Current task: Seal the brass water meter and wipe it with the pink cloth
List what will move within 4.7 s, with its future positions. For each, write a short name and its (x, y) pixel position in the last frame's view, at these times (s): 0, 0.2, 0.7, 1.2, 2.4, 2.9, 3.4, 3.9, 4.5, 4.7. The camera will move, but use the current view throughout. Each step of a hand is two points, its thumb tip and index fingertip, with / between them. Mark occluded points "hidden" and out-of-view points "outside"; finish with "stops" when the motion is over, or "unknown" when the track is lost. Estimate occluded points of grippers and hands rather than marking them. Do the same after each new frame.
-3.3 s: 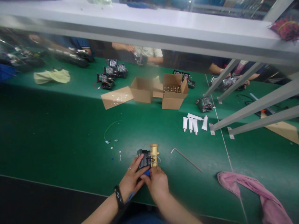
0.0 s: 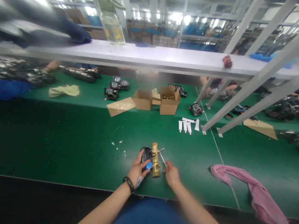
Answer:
brass water meter with black housing and blue cap: (151, 160) (150, 160) (147, 161) (147, 162) (144, 160) stops
metal hex key: (165, 164) (164, 164) (175, 170) (166, 166) (177, 171) stops
left hand: (148, 168)/(151, 161) (147, 169)/(150, 161) (145, 171)/(149, 162) (144, 171)/(148, 163) (141, 174)/(140, 156) (141, 174)/(139, 157) (141, 174)/(139, 157) (141, 174)/(139, 157) (142, 174)/(141, 157) (145, 172)/(146, 163)
right hand: (166, 165)/(163, 165) (165, 165)/(161, 165) (172, 167)/(171, 166) (162, 166)/(163, 171) (147, 171)/(143, 165) (146, 173)/(146, 164) (146, 172)/(143, 164) (147, 171)/(145, 165) (142, 169)/(149, 164) (141, 168)/(149, 165)

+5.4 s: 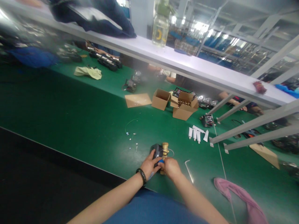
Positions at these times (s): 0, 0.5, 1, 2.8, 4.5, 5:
brass water meter with black housing and blue cap: (160, 156) (160, 155) (160, 155) (159, 156) (177, 163) (179, 169)
left hand: (159, 166)/(161, 159) (157, 168)/(161, 158) (157, 168)/(161, 158) (156, 166)/(151, 148) unknown
right hand: (160, 163)/(163, 162) (160, 164)/(162, 160) (160, 166)/(162, 159) (160, 167)/(160, 161) (178, 203)/(171, 187) (178, 220)/(172, 198)

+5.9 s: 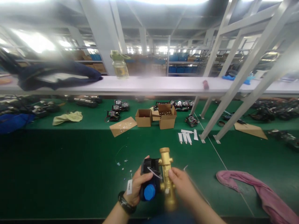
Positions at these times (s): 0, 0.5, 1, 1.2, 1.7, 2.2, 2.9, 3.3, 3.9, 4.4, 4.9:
brass water meter with black housing and blue cap: (158, 179) (159, 181) (159, 188) (160, 189) (164, 193) (160, 183) (158, 188) (158, 187) (159, 191) (158, 189) (153, 186)
left hand: (151, 173)/(148, 158) (154, 174)/(151, 156) (156, 176)/(154, 157) (155, 173)/(154, 160) (162, 177)/(158, 164) (157, 171)/(153, 166) (159, 176)/(153, 171) (159, 176)/(154, 172) (161, 180)/(155, 174) (160, 180)/(153, 171) (155, 178)/(150, 169)
right hand: (169, 170)/(164, 174) (167, 176)/(164, 176) (169, 178)/(166, 186) (171, 179)/(166, 186) (175, 180)/(166, 185) (180, 180)/(177, 177) (161, 206)/(160, 192) (163, 207)/(160, 191) (160, 216)/(163, 192) (162, 215)/(161, 199) (153, 216)/(157, 196)

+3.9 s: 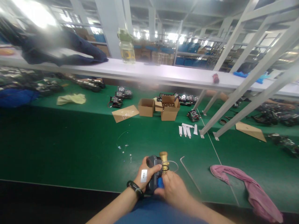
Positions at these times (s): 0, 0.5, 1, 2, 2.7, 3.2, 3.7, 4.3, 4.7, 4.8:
brass water meter with black housing and blue cap: (157, 173) (156, 171) (152, 168) (155, 163) (152, 165) (156, 171) (162, 165) (172, 164) (165, 168) (165, 168)
pink cloth: (244, 179) (244, 179) (244, 179) (244, 179) (244, 179) (250, 179) (257, 179) (198, 162) (188, 164) (185, 164)
left hand: (160, 164)/(154, 159) (159, 164)/(152, 155) (155, 161)/(150, 154) (156, 175)/(148, 145) (152, 189)/(170, 165) (158, 178)/(157, 150) (166, 158)/(160, 142) (174, 154)/(172, 139) (167, 160)/(168, 140) (167, 158)/(166, 141)
right hand: (156, 194)/(160, 175) (158, 193)/(159, 181) (150, 192)/(155, 177) (167, 154)/(172, 142) (168, 156)/(166, 159) unknown

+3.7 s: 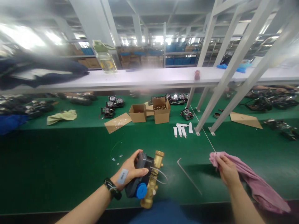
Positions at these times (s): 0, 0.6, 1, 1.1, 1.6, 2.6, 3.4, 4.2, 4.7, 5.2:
brass water meter with black housing and blue cap: (146, 178) (151, 177) (142, 184) (144, 184) (153, 175) (118, 186) (117, 205) (132, 197) (120, 187) (107, 173)
pink cloth: (248, 176) (167, 181) (136, 186) (139, 181) (163, 176) hidden hidden outside outside outside
left hand: (148, 170)/(144, 152) (151, 166)/(153, 147) (143, 174)/(148, 150) (144, 172)/(147, 150) (158, 189)/(156, 152) (111, 175)/(115, 159) (114, 192)/(121, 164) (128, 222)/(144, 178) (119, 197)/(119, 165) (91, 170)/(98, 160)
right hand: (217, 156)/(215, 159) (174, 163)/(175, 164) (162, 165)/(155, 155) (158, 157)/(156, 157) (162, 162)/(163, 163) unknown

